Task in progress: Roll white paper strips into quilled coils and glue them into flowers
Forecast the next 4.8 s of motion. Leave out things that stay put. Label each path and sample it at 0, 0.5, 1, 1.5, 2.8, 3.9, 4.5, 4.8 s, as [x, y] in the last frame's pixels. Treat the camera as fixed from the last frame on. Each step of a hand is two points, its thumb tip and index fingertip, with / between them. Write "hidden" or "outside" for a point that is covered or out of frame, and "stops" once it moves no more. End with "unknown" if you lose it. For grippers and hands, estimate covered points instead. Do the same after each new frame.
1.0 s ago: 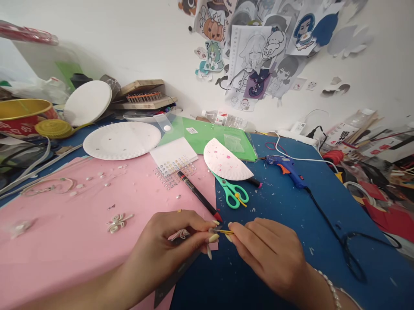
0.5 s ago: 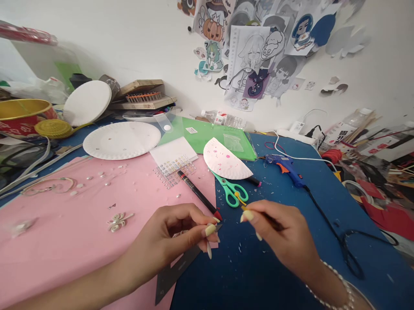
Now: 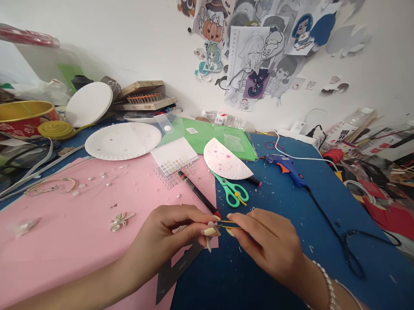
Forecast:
yellow tweezers: [234, 226] [230, 228] [233, 226] [232, 228] [231, 232] [243, 235] stops
left hand: [212, 227]/[219, 230] [211, 231]/[223, 235] [210, 228]/[223, 230] [209, 230]/[214, 236] [214, 233]/[218, 242] [211, 232]/[216, 237] [213, 230]/[220, 234] [212, 228]/[223, 229]
right hand: [234, 231]/[229, 222] [233, 234]/[230, 223] [233, 232]/[232, 221] [232, 231]/[231, 219] [235, 236]/[229, 234] [230, 237]/[223, 240] [230, 234]/[226, 241] [230, 234]/[227, 240]

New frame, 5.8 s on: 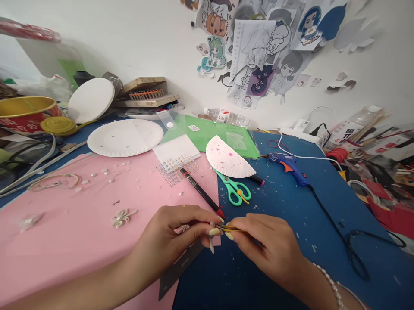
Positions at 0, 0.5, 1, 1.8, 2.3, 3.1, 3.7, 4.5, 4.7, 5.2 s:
yellow tweezers: [243, 232] [235, 226] [230, 226] [244, 234] [247, 234] [236, 229] [233, 227] [248, 235] [228, 239] [244, 230]
left hand: [215, 225]/[226, 227] [214, 227]/[228, 223] [214, 225]/[227, 225] [218, 227]/[224, 230] [218, 230]/[222, 240] [217, 229]/[220, 237] [216, 223]/[221, 227] [221, 229]/[227, 235] [219, 231]/[226, 237] [215, 230]/[230, 235]
right hand: [235, 232]/[229, 232] [236, 231]/[231, 223] [234, 229]/[230, 223] [232, 233]/[230, 246] [235, 231]/[231, 250] [233, 232]/[227, 227] [230, 229]/[224, 227] [229, 234]/[224, 246] [228, 240]/[223, 258] [244, 234]/[234, 228]

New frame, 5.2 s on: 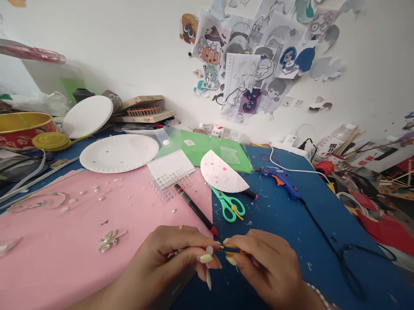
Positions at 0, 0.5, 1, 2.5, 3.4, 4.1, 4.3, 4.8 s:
yellow tweezers: [238, 250] [230, 255] [229, 254] [236, 256] [225, 253] [239, 259] [235, 258] [225, 256]
left hand: [209, 251]/[224, 256] [206, 252]/[226, 251] [206, 256]/[225, 256] [210, 253]/[222, 254] [214, 257]/[221, 256] [214, 251]/[220, 254] [213, 251]/[220, 254] [213, 257]/[219, 266]
right hand: [238, 254]/[228, 248] [232, 257]/[226, 244] [231, 259]/[226, 243] [228, 260]/[222, 264] [227, 259]/[222, 250] [225, 260]/[218, 272] [228, 258]/[220, 264] [227, 259]/[224, 250]

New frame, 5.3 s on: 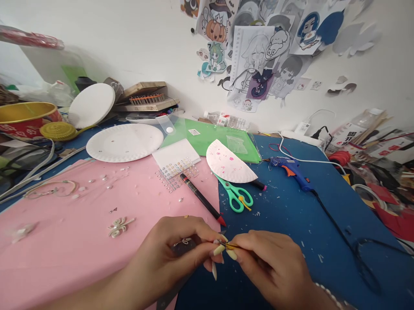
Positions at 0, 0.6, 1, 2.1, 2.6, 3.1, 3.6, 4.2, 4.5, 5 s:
yellow tweezers: [237, 248] [235, 246] [234, 244] [234, 243] [234, 243] [233, 240] [237, 240] [238, 241] [236, 239] [232, 234]
small pearl bead: [217, 243] [216, 244] [217, 240] [216, 239] [216, 237] [215, 234] [214, 233] stops
left hand: [218, 247]/[228, 251] [219, 245]/[227, 257] [218, 245]/[229, 249] [220, 247]/[221, 240] [215, 239]/[224, 247] [216, 236]/[221, 259] [215, 233]/[222, 239] [217, 235]/[219, 254] [216, 232]/[220, 250] [217, 232]/[223, 238]
right hand: [239, 248]/[229, 253] [234, 250]/[230, 238] [239, 245]/[232, 251] [239, 246]/[233, 246] [238, 245]/[232, 247] [239, 243]/[233, 244] [235, 244]/[231, 239] [238, 241]/[234, 250] [237, 241]/[232, 243] [233, 241]/[233, 237]

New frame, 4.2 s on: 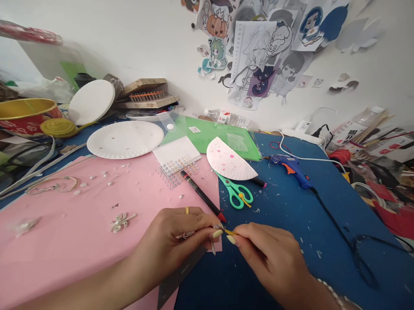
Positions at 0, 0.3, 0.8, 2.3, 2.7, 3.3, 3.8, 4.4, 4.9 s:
yellow tweezers: [238, 236] [236, 234] [232, 230] [232, 232] [246, 217] [234, 232] [234, 232] [302, 172] [277, 184]
left hand: [217, 230]/[219, 249] [217, 228]/[220, 245] [217, 227]/[223, 233] [222, 234]/[224, 240] [223, 236]/[221, 243] [221, 233]/[219, 237] [221, 231]/[218, 238] [189, 186]/[182, 198] [181, 177]/[173, 191]
right hand: [238, 236]/[234, 246] [236, 236]/[232, 239] [233, 236]/[233, 233] [236, 237]/[233, 231] [247, 225]/[242, 223] [234, 236]/[233, 231] [235, 237]/[233, 232] [295, 180]/[286, 166] [266, 183]/[255, 174]

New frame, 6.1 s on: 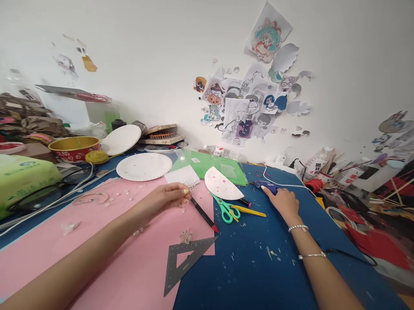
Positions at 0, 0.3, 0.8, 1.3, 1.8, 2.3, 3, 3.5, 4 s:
blue hot glue gun: [269, 188] [268, 186] [276, 179] [248, 181] [237, 188] [228, 196] [225, 198] [223, 198] [220, 199]
gray triangular ruler: [183, 259] [183, 259] [183, 259] [187, 238] [190, 261] stops
white quilled paper flower: [186, 236] [186, 236] [186, 236] [196, 224] [198, 225] [198, 225] [195, 226] stops
left hand: [189, 191]/[191, 194] [192, 200]/[196, 207] [187, 244]/[181, 236] [192, 227]/[195, 220] [191, 237]/[188, 231] [196, 228]/[196, 224] [195, 230]/[196, 225] [193, 230]/[194, 228] [193, 232]/[192, 230]
right hand: [272, 192]/[276, 189] [273, 191]/[277, 188] [274, 183]/[287, 183] [249, 190]/[256, 185] [239, 196]/[246, 190] [232, 208]/[239, 197] [231, 209]/[237, 200] [231, 207]/[235, 199] [233, 208]/[231, 201]

